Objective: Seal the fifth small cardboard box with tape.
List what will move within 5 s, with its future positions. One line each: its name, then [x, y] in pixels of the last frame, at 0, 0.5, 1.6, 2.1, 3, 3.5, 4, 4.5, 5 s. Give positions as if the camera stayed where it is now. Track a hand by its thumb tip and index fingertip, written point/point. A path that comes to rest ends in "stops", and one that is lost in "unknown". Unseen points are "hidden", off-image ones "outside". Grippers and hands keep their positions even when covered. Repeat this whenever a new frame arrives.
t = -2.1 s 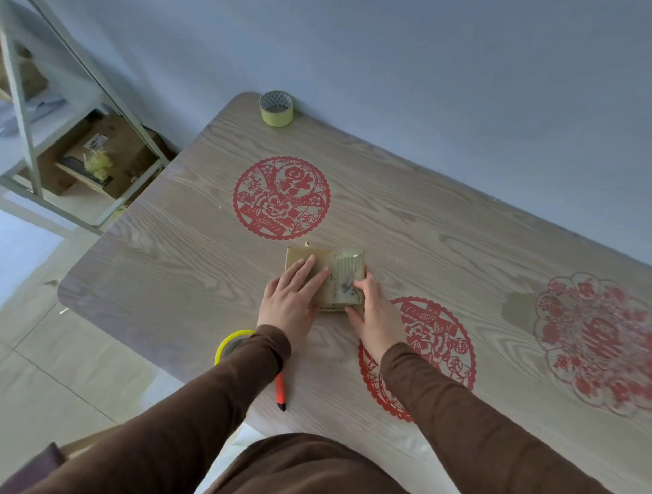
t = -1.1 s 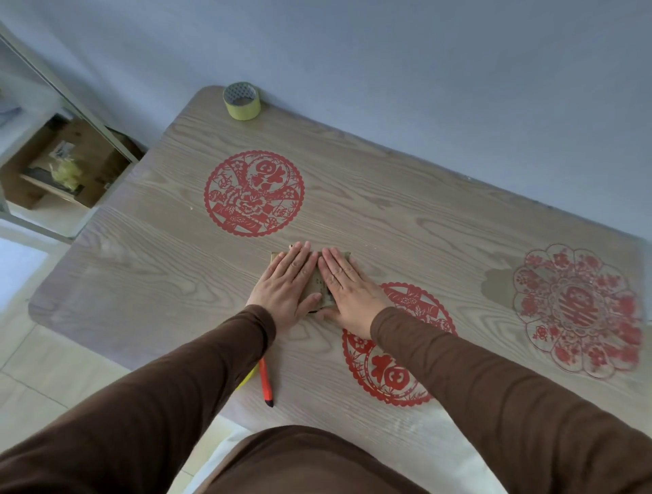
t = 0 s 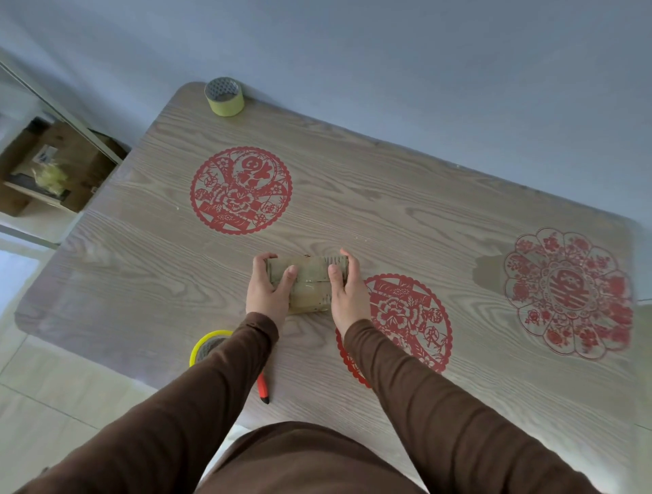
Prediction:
small cardboard box: [308, 283] [309, 292] [316, 291] [321, 297] [299, 271] stops
yellow tape roll: [210, 348] [210, 348] [210, 348] [210, 348] [210, 348] [210, 348] [170, 445] outside outside
red utility knife: [263, 387] [263, 387] [263, 387] [263, 387] [263, 387] [263, 387] [233, 399] [212, 428] [243, 434]
left hand: [294, 266]/[279, 258] [263, 249]/[282, 261] [303, 279]/[282, 273] [307, 292]/[303, 274] [306, 288]/[285, 267] [224, 312]/[222, 307] [261, 363]/[240, 330] [257, 340]/[265, 341] [280, 317]/[282, 324]
right hand: [333, 264]/[340, 250] [349, 255]/[343, 253] [336, 287]/[377, 265] [339, 286]/[347, 274] [323, 276]/[321, 266] [306, 353]/[298, 350] [257, 362]/[254, 358] [263, 337]/[260, 335] [292, 309]/[277, 303]

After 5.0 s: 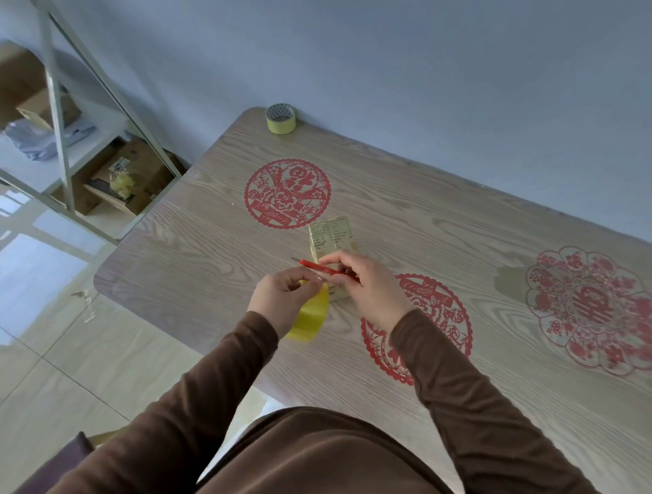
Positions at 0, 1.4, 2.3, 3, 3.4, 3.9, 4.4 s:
small cardboard box: [332, 242] [332, 242] [332, 242] [339, 253] [351, 252] [350, 252] [338, 231]
yellow tape roll: [309, 313] [354, 290] [366, 317] [355, 302] [354, 303] [353, 304] [364, 254]
red utility knife: [324, 269] [401, 272] [398, 229] [384, 239] [387, 236] [385, 250] [427, 207]
left hand: [322, 279]/[322, 286] [334, 228]/[331, 232] [333, 205]/[329, 211] [329, 220]/[323, 227] [354, 252]/[347, 220] [359, 278]/[350, 225] [336, 242]/[340, 213]
right hand: [331, 275]/[319, 268] [350, 297]/[348, 287] [364, 301]/[354, 285] [348, 298]/[350, 283] [349, 299]/[352, 281] [348, 297]/[350, 281] [371, 263]/[368, 241]

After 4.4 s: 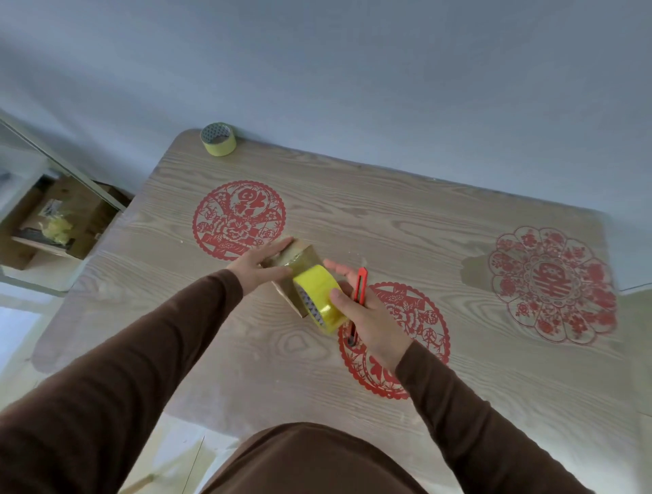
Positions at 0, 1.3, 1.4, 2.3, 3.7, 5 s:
small cardboard box: [292, 268] [282, 255] [284, 256] [274, 284] [279, 282] [276, 270]
yellow tape roll: [320, 298] [324, 327] [320, 313] [290, 296] [317, 353] [298, 354]
red utility knife: [359, 300] [327, 299] [326, 302] [310, 285] [329, 330] [307, 311]
left hand: [294, 274]/[294, 239] [288, 283]/[284, 231] [289, 282]/[286, 231] [261, 279]/[272, 248] [290, 321]/[292, 273] [292, 321]/[294, 327]
right hand: [333, 294]/[326, 270] [318, 300]/[306, 282] [319, 300]/[308, 276] [286, 284]/[282, 258] [307, 334]/[302, 327] [312, 301]/[325, 313]

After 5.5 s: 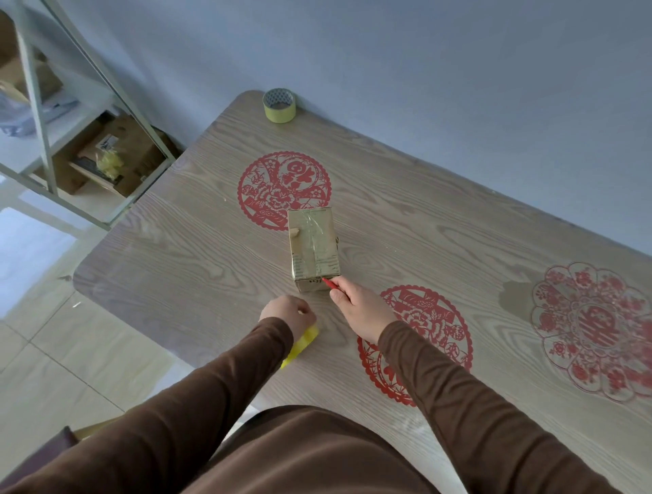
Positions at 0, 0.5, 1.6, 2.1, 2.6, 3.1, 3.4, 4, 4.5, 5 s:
small cardboard box: [314, 249] [314, 249] [314, 249] [314, 249] [313, 246] [313, 246] [314, 247] [355, 299] [363, 304] [362, 299]
yellow tape roll: [301, 344] [287, 351] [221, 278] [233, 270] stops
red utility knife: [330, 283] [308, 307] [237, 281] [260, 274] stops
left hand: [314, 312]/[313, 317] [303, 309]/[305, 314] [230, 277]/[185, 253] [265, 281]/[227, 249] [312, 287]/[303, 248] [306, 294]/[302, 248] [305, 296]/[303, 248] [393, 360]/[382, 315] [357, 318]/[361, 275] [331, 266]/[318, 268]
right hand: [333, 288]/[328, 285] [303, 312]/[303, 298] [302, 321]/[303, 319] [328, 280]/[341, 249] [319, 285]/[325, 254] [333, 289]/[328, 255] [327, 282]/[325, 255] [383, 292]/[374, 282] [368, 316]/[375, 278] [409, 282]/[418, 271]

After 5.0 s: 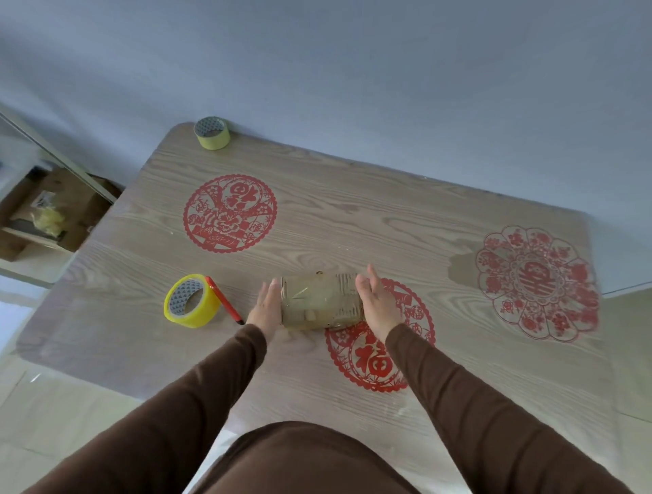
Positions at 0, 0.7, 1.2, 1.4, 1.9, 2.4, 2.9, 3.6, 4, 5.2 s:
small cardboard box: [320, 300] [321, 306] [323, 292] [326, 287] [327, 290] [326, 285] [324, 305] [343, 322] [348, 329] [645, 483]
left hand: [282, 275]/[275, 280] [303, 291]/[285, 277] [301, 277]/[293, 261] [300, 305]/[295, 279] [328, 301]/[322, 261] [302, 262]/[286, 244] [305, 301]/[289, 282] [330, 334]/[307, 329] [335, 349]/[318, 314] outside/[586, 454]
right hand: [358, 275]/[367, 263] [346, 287]/[359, 274] [350, 284]/[361, 261] [353, 309]/[360, 280] [331, 299]/[333, 258] [350, 264]/[369, 237] [351, 298]/[360, 282] [359, 280]/[375, 271] [368, 341]/[377, 323] outside

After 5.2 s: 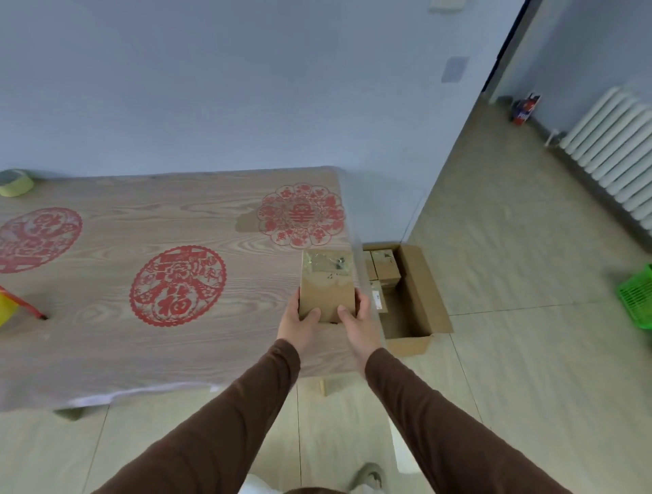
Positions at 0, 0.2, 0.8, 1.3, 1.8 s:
small cardboard box: [328, 285] [375, 287] [434, 264] [443, 274] [415, 294]
left hand: [318, 312]/[305, 289] [372, 312]/[353, 291] [427, 286]/[405, 269] [443, 288]/[431, 283] [417, 300]/[411, 304]
right hand: [340, 308]/[351, 288] [393, 309]/[401, 288] [447, 280]/[454, 267] [456, 283]/[457, 278] [425, 302]/[427, 303]

